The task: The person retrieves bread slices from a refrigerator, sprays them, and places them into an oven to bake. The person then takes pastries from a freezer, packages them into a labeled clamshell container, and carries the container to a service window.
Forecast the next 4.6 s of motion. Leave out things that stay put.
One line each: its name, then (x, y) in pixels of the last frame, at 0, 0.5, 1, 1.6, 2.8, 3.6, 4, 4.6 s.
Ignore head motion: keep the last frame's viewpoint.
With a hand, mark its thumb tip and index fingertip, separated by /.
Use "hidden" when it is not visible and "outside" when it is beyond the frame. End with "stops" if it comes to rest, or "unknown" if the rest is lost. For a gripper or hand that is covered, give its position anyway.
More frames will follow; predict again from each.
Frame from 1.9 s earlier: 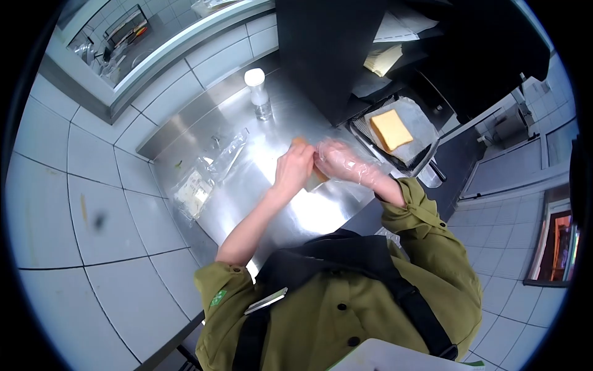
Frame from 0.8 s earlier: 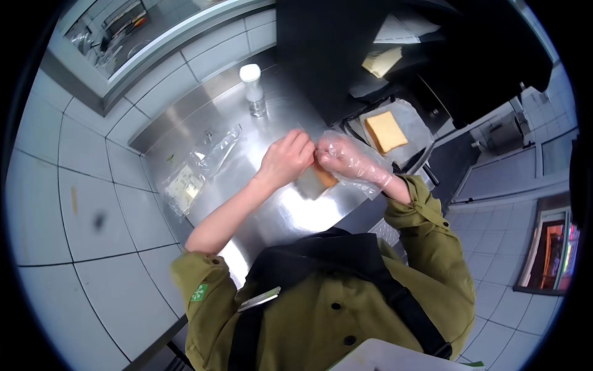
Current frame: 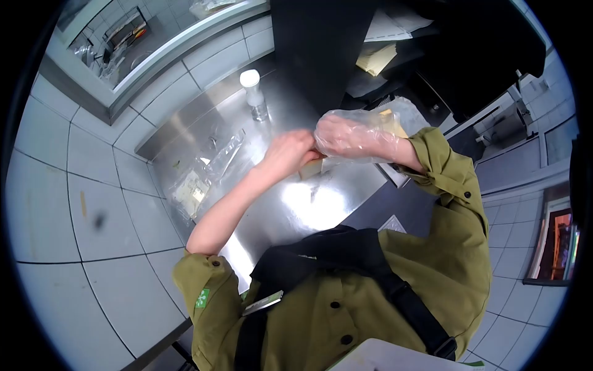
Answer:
thick bread slice: (311, 166) (319, 175) (268, 158) (290, 177) (322, 136) (430, 173) (460, 210) (447, 246)
clear plastic bread wrapper: (311, 171) (303, 190) (268, 156) (286, 180) (187, 184) (193, 179) stops
white-capped spray bottle: (254, 95) (254, 95) (254, 95) (254, 95) (254, 95) (320, 196) (373, 242) (371, 254)
left hand: (318, 152)/(313, 141) (317, 159)/(315, 160) (211, 165)/(220, 173) (283, 172)/(279, 172) (171, 161)/(163, 159) (340, 204)/(357, 176) (386, 267)/(402, 253) (379, 277)/(402, 262)
right hand: (328, 147)/(328, 141) (332, 150)/(336, 145) (357, 136)/(354, 136) (307, 151)/(277, 157) (351, 133)/(338, 129) (441, 180)/(432, 167) (464, 208)/(456, 196) (449, 222)/(436, 214)

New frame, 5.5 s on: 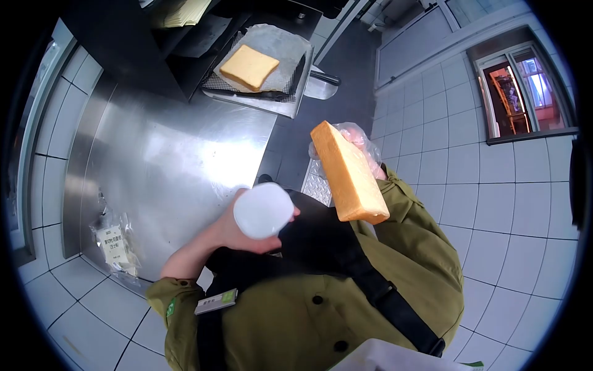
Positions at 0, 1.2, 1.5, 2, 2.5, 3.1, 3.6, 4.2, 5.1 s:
thick bread slice: (349, 173) (256, 113) (246, 114) (297, 66) (274, 38) (278, 39) (278, 39) (278, 39) (449, 17)
thick bread slice: (248, 68) (248, 68) (248, 68) (248, 68) (248, 68) (248, 68) (248, 68) (248, 68) (441, 18)
white-capped spray bottle: (264, 212) (240, 223) (247, 211) (217, 172) (141, 131) (133, 130) stops
metal oven paddle with black handle: (278, 95) (278, 95) (278, 95) (278, 95) (278, 95) (278, 95) (278, 95) (322, 61) (479, 49)
black mesh baking tray: (259, 80) (259, 80) (259, 80) (259, 80) (259, 80) (259, 80) (259, 80) (259, 80) (441, 36)
parchment baking sheet: (268, 56) (268, 56) (268, 56) (268, 56) (268, 56) (268, 56) (268, 56) (268, 56) (452, 35)
left hand: (277, 244)/(288, 206) (260, 234)/(260, 200) (266, 215)/(261, 191) (238, 180)/(224, 148) (139, 123)/(125, 131) (144, 127)/(118, 140) (247, 258)/(241, 271) (302, 281)/(300, 284) (285, 203)/(281, 204)
right hand: (348, 131)/(321, 140) (295, 118)/(276, 107) (274, 122)/(261, 112) (316, 70)/(309, 64) (305, 32)/(300, 35) outside outside (347, 57)/(347, 57) (470, 71)/(464, 67)

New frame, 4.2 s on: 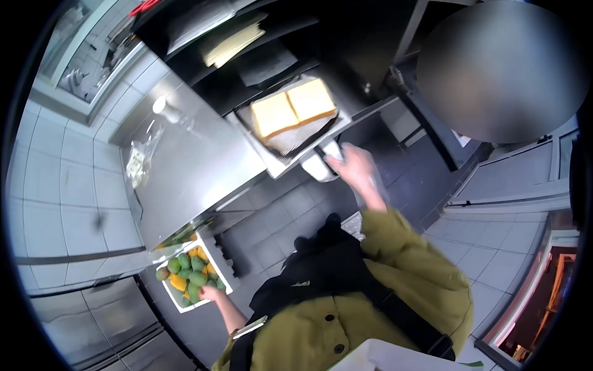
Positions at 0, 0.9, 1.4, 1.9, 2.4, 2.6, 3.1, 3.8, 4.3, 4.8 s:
thick bread slice: (311, 100) (487, 146) (496, 71) (445, 19) (443, 18) (443, 18) hidden hidden hidden hidden
thick bread slice: (274, 115) (432, 140) (471, 65) (418, 17) (421, 17) (421, 17) hidden hidden hidden hidden
metal oven paddle with black handle: (301, 145) (444, 300) (523, 109) (452, 48) (555, 112) hidden (533, 135) (482, 135) (481, 141) (484, 142)
black mesh baking tray: (292, 130) (440, 176) (477, 90) (435, 35) (438, 37) (438, 37) hidden hidden hidden hidden
parchment baking sheet: (294, 128) (453, 181) (487, 87) (438, 32) (437, 31) (437, 31) hidden hidden hidden hidden
black oven door with metal handle: (426, 125) (426, 125) (426, 125) (426, 125) (430, 114) (447, 98) (446, 36) (425, 37) stops
left hand: (202, 284)/(201, 284) (251, 236)/(248, 233) (278, 243)/(272, 242) (343, 223)/(336, 219) (439, 159)/(438, 146) (438, 151)/(438, 147) (472, 66)/(468, 59) unknown
right hand: (344, 153)/(354, 152) (480, 258)/(480, 245) (503, 134)/(501, 133) (453, 57)/(456, 60) (528, 127)/(526, 127) (540, 170)/(536, 173) (504, 152)/(503, 157) (459, 146)/(456, 145) (457, 151)/(453, 151) (458, 152)/(455, 153)

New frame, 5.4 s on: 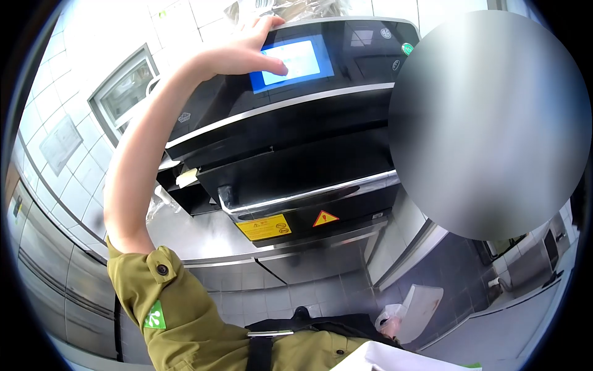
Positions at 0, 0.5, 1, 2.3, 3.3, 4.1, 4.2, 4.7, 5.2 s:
metal oven paddle with black handle: (418, 313) (399, 324) (214, 297) hidden hidden hidden hidden hidden hidden
left hand: (285, 72)/(280, 20) (146, 46)/(146, 19) (134, 273)/(136, 272) outside (479, 170)/(475, 167) (383, 136)/(385, 146) (372, 127)/(378, 135) (304, 122)/(302, 125) (225, 113)/(224, 115)
right hand: (396, 315)/(392, 316) (374, 339)/(371, 341) (226, 334)/(239, 335) (435, 357)/(435, 353) (489, 212)/(489, 212) (410, 130)/(410, 131) (384, 116)/(384, 116) (303, 97)/(303, 99) (233, 108)/(233, 109)

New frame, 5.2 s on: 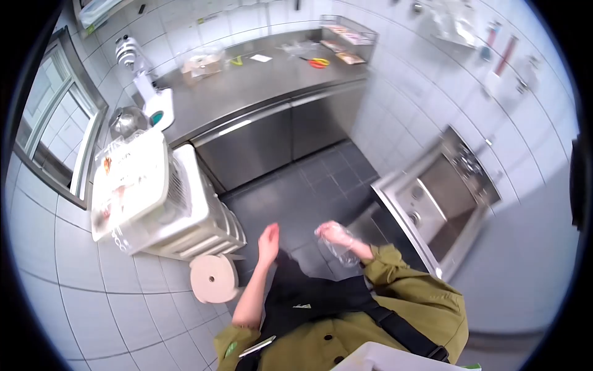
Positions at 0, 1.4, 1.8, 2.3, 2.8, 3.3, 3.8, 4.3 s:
beige clamshell container: (203, 64) (203, 58) (203, 58) (202, 56) (173, 36) (278, 70) (292, 60) (292, 60)
left hand: (277, 235)/(278, 230) (197, 68)/(198, 66) (196, 69)/(197, 67) (197, 63)/(199, 60) (175, 44)/(173, 44) (269, 68)/(267, 69) (335, 37)/(338, 34) (335, 36)/(339, 35)
right hand: (322, 235)/(319, 236) (281, 60)/(279, 61) (280, 60)/(277, 60) (275, 59)/(272, 58) (275, 56)/(272, 54) (308, 67)/(307, 64) (358, 61)/(357, 59) (358, 60)/(358, 58)

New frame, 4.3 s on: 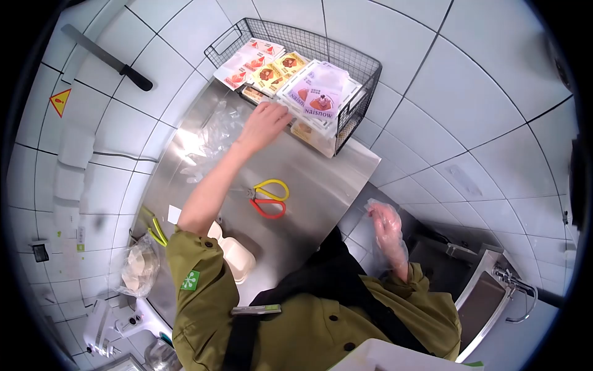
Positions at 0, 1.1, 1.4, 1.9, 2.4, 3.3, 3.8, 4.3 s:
white square paper liner: hidden hidden hidden hidden (308, 110) (179, 209) (221, 272) (223, 281)
left hand: (283, 123)/(291, 116) (288, 133)/(293, 127) (293, 130)/(299, 119) (305, 108)/(305, 104) (298, 119)/(308, 110) (190, 232)/(190, 228) (229, 285)/(227, 277) (235, 315)/(233, 311)
right hand: (374, 213)/(373, 207) (345, 207)/(339, 201) (343, 208)/(337, 201) (343, 209)/(338, 203) (341, 212)/(336, 205) (336, 222)/(332, 218) (313, 253)/(308, 251) (300, 269)/(296, 266)

